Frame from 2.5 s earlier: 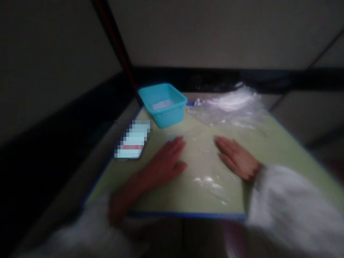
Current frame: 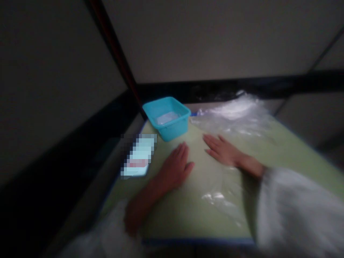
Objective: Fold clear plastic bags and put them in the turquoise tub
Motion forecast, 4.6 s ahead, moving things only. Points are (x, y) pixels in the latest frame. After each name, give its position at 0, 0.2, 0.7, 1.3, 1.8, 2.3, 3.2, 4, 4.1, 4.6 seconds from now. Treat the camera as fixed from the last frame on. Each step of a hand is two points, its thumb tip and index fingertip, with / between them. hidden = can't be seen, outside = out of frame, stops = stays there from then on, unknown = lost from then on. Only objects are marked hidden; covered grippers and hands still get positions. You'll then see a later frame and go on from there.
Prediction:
left hand: (192, 163)/(188, 148) (200, 156)/(197, 143) (206, 155)/(202, 143) (193, 156)/(193, 145) (183, 156)/(182, 145) unknown
right hand: (207, 151)/(202, 138) (207, 151)/(202, 139) (207, 151)/(202, 139) (207, 150)/(203, 139) (208, 150)/(203, 139) (218, 202)/(201, 161) (240, 232)/(207, 170) stops

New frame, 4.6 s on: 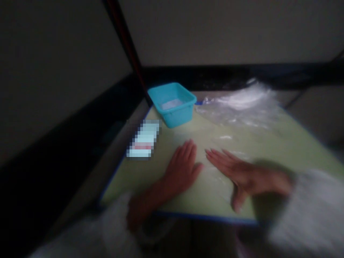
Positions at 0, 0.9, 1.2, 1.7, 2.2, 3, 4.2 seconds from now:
left hand: (201, 165)/(196, 148) (194, 160)/(188, 139) (195, 151)/(199, 143) (199, 160)/(196, 165) (210, 173)/(216, 169) (210, 174)/(217, 165) (207, 167)/(210, 150)
right hand: (236, 214)/(209, 157) (233, 213)/(207, 157) (234, 212)/(206, 165) (239, 207)/(241, 216) (232, 174)/(231, 177) (238, 192)/(228, 191) (224, 163)/(213, 147)

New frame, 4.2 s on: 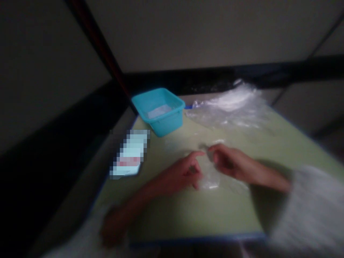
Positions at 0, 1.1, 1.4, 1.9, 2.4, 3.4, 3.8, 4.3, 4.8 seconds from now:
left hand: (204, 177)/(205, 156) (218, 216)/(222, 176) (219, 220)/(225, 179) (226, 231)/(227, 180) (217, 206)/(218, 162) (207, 186)/(208, 160) (207, 187)/(209, 165) (214, 191)/(210, 164) (204, 191)/(208, 161)
right hand: (221, 168)/(208, 154) (223, 159)/(215, 148) (224, 158)/(216, 148) (227, 154)/(219, 144) (232, 143)/(227, 143) (213, 171)/(201, 149) (210, 182)/(198, 158) (211, 182)/(198, 158) (212, 183)/(198, 163)

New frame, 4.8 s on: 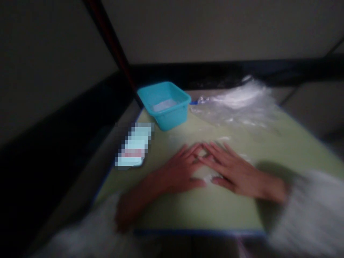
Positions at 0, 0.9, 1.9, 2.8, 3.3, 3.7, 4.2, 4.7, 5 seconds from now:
left hand: (204, 187)/(210, 158) (203, 187)/(208, 156) (209, 180)/(212, 157) (185, 146)/(191, 135) (181, 141)/(186, 141) (182, 137)/(185, 137) (182, 137)/(187, 138) (181, 140)/(188, 140) (178, 145)/(189, 140)
right hand: (213, 179)/(201, 158) (221, 153)/(217, 132) (210, 143)/(206, 134) (217, 141)/(212, 130) (217, 142)/(212, 131) (216, 137)/(215, 125) (215, 137)/(216, 125) (218, 137)/(216, 125) (221, 141)/(212, 130)

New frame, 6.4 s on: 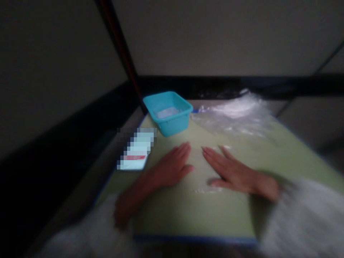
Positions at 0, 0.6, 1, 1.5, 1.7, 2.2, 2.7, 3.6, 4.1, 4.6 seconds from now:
left hand: (193, 168)/(192, 150) (187, 168)/(185, 148) (195, 170)/(195, 148) (214, 183)/(208, 158) (215, 185)/(208, 158) (217, 186)/(208, 157) (218, 189)/(209, 158) (218, 185)/(210, 159) (214, 187)/(210, 159) (210, 179)/(204, 154)
right hand: (211, 186)/(204, 153) (215, 188)/(208, 154) (215, 173)/(207, 150) (212, 179)/(205, 154) (212, 180)/(206, 154) (212, 183)/(206, 154) (219, 177)/(211, 150) (215, 182)/(207, 153) (218, 191)/(209, 155) (218, 191)/(210, 156)

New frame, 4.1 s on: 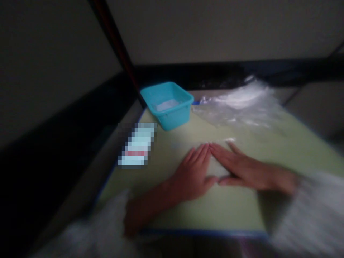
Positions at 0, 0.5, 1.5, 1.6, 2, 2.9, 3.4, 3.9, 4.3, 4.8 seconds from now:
clear plastic bag: (207, 163) (207, 164) (207, 163) (206, 163) (207, 164) (208, 164) (207, 166) (206, 171) (205, 174) (208, 176)
left hand: (217, 180)/(213, 152) (213, 172)/(206, 147) (190, 168)/(184, 144) (189, 167)/(182, 143) (194, 165)/(202, 158) (199, 171)/(202, 174) (204, 179)/(206, 181) (210, 191)/(215, 191) (214, 206)/(217, 202) (214, 193)/(221, 191)

